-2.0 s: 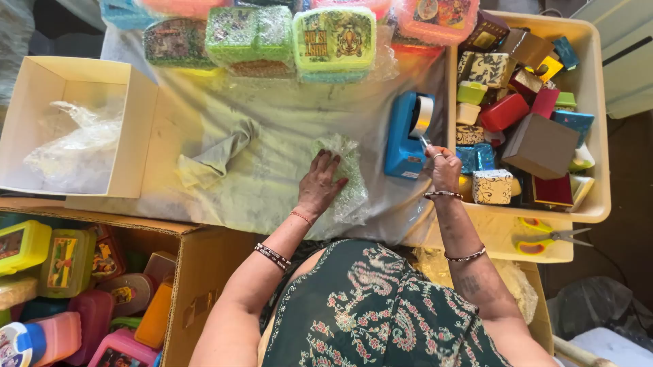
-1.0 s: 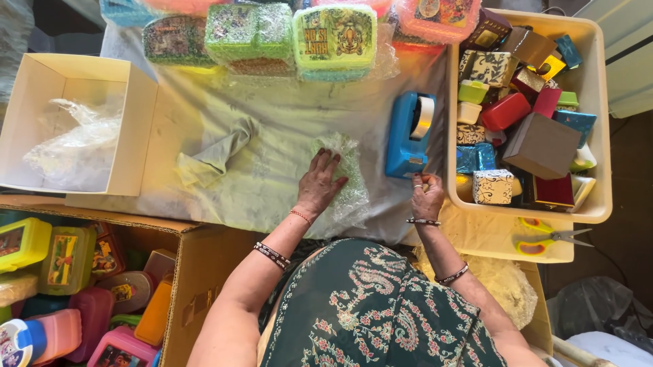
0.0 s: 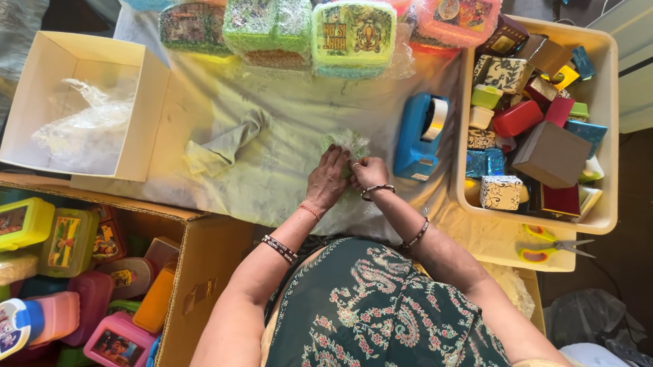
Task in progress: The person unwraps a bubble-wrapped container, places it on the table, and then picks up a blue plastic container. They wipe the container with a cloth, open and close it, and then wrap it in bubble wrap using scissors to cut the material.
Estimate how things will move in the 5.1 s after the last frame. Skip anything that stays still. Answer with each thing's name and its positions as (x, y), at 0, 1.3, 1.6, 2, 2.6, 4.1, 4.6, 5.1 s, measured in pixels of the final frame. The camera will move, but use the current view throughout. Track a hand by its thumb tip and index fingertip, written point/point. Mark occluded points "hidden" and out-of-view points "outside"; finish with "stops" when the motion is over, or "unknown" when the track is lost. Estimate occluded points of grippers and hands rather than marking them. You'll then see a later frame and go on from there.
light green lunch box in bubble wrap: (348, 168) (350, 173) (351, 174) (348, 174) (347, 175) (352, 176) (351, 187) (350, 196)
left hand: (346, 177)/(347, 152) (349, 177)/(350, 160) (353, 184)/(348, 166) (352, 201)/(347, 177) (341, 192)/(348, 182) (356, 177)/(335, 143) (345, 169)/(340, 162) (347, 169)/(348, 163)
right hand: (351, 160)/(352, 171) (378, 184)/(387, 191) (378, 188)/(383, 186) (375, 187)/(379, 187) (371, 186)/(371, 189) (380, 138)/(396, 106) (366, 168)/(360, 158) (359, 172)/(352, 163)

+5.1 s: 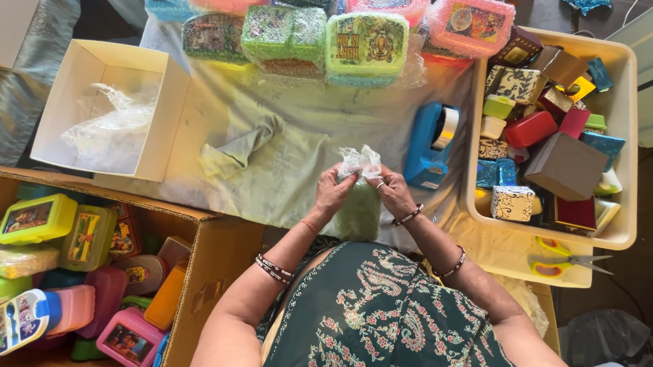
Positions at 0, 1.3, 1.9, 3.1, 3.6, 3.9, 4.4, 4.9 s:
light green lunch box in bubble wrap: (359, 201) (364, 204) (363, 203) (358, 200) (358, 199) (355, 197) (336, 194) (338, 193)
left hand: (357, 174)/(358, 168) (354, 200)/(365, 185) (355, 202)/(355, 196) (351, 179)/(353, 175) (363, 190)/(351, 178) (356, 182)/(347, 172) (328, 163)/(324, 166) (326, 164)/(322, 165)
right hand: (368, 178)/(362, 169) (375, 195)/(367, 177) (369, 205)/(361, 182) (366, 189)/(367, 166) (365, 193)/(362, 169) (362, 188)/(369, 158) (432, 171)/(433, 167) (436, 156)/(440, 166)

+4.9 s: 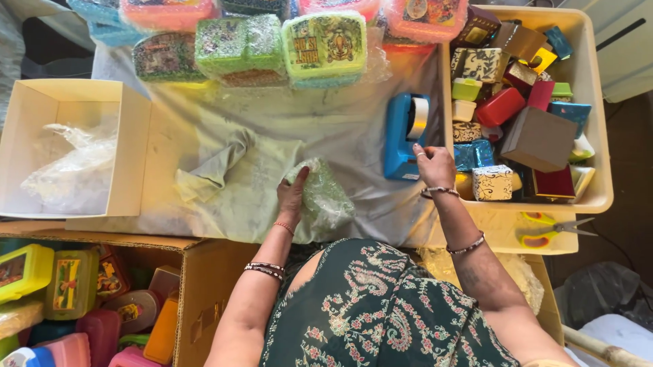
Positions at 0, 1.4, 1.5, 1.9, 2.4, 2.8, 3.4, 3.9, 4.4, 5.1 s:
light green lunch box in bubble wrap: (322, 197) (323, 198) (323, 198) (323, 199) (318, 202) (318, 200) (319, 200) (321, 203) (318, 196) (339, 168)
left hand: (306, 170)/(302, 170) (308, 171)/(306, 172) (309, 171)/(305, 173) (308, 171)/(307, 171) (306, 172)/(304, 174) (307, 171)/(303, 172) (307, 171)/(302, 173) (308, 171)/(303, 175) (297, 170)/(298, 169) (286, 169)/(299, 171)
right hand: (413, 146)/(419, 155) (420, 176)/(420, 181) (422, 179)/(422, 184) (354, 179)/(352, 184) (306, 169)/(315, 182) (311, 164)/(315, 176) (320, 172)/(324, 182) (322, 183)/(338, 193) (346, 187)/(351, 198) (362, 192)/(363, 163)

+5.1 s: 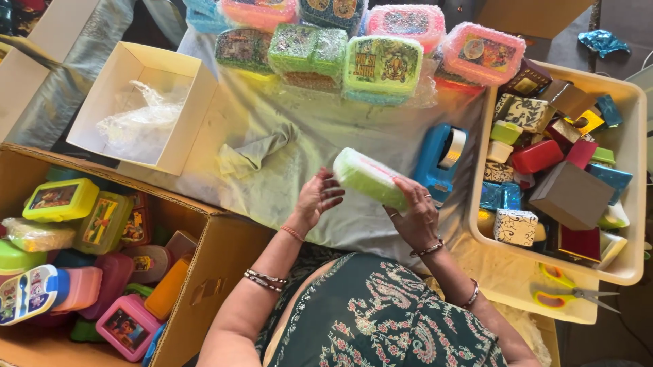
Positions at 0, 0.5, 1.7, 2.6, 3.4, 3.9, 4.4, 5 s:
light green lunch box in bubble wrap: (371, 178) (354, 169) (266, 91) (233, 39) (230, 33) stops
left hand: (322, 169)/(332, 175) (313, 173)/(313, 164) (221, 103)/(228, 100) (202, 37)/(196, 34) (221, 32)/(193, 23) (277, 74)/(260, 46) (331, 188)/(339, 167) (336, 192)/(344, 172)
right hand: (387, 207)/(395, 179) (373, 204)/(389, 183) (378, 199)/(377, 203) (381, 198)/(380, 203) (378, 197)/(377, 202) (378, 195)/(379, 198) (376, 190)/(379, 196) (379, 204)/(381, 204)

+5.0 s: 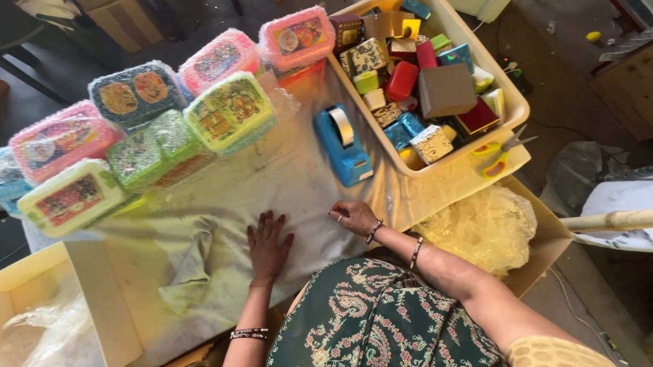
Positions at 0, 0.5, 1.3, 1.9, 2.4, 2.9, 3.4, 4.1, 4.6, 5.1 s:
blue lunch box with white cartoon lid: outside outside outside outside outside outside outside outside (256, 230) (256, 230)
pale grey wiping cloth: (192, 265) (192, 265) (192, 265) (192, 265) (192, 265) (192, 265) (192, 265) (192, 265) (197, 240) (187, 248)
left hand: (291, 237)/(283, 217) (293, 229)/(284, 214) (295, 237)/(282, 224) (296, 250)/(281, 237) (166, 337)/(128, 361) outside outside outside (210, 250)/(188, 243) (208, 255)/(194, 257)
right hand: (331, 214)/(333, 212) (464, 201)/(459, 208) (420, 235)/(433, 237) (415, 185)/(419, 175) (364, 223)/(360, 204) (350, 221)/(346, 205) (338, 216)/(333, 202) (341, 224)/(338, 211) (342, 223)/(336, 210) (337, 224)/(333, 203)

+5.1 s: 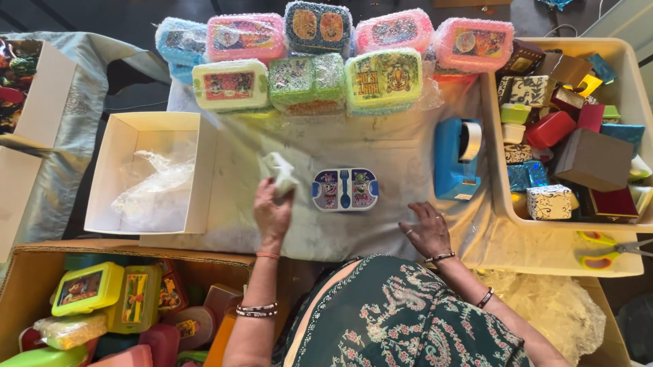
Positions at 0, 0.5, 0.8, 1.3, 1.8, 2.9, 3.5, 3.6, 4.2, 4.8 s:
blue lunch box with white cartoon lid: (345, 190) (345, 190) (349, 187) (363, 189) (359, 194) (369, 195) (360, 193) stops
pale grey wiping cloth: (279, 173) (404, 210) (409, 203) (392, 161) (372, 169) (388, 159) (361, 176) (370, 171) (362, 154) (376, 158)
left hand: (293, 188)/(281, 183) (376, 230)/(378, 200) (353, 216)/(337, 171) (364, 222)/(329, 176) (362, 225)/(332, 181) (366, 221)/(348, 191) (347, 203)/(347, 210) stops
right hand: (404, 226)/(410, 206) (402, 202)/(398, 193) (404, 216)/(414, 185) (393, 185)/(390, 171) (371, 180)/(366, 158) (401, 165)/(400, 156) (367, 194)/(363, 173) (378, 181)/(376, 160) (370, 172)/(367, 152) (381, 176)/(377, 157)

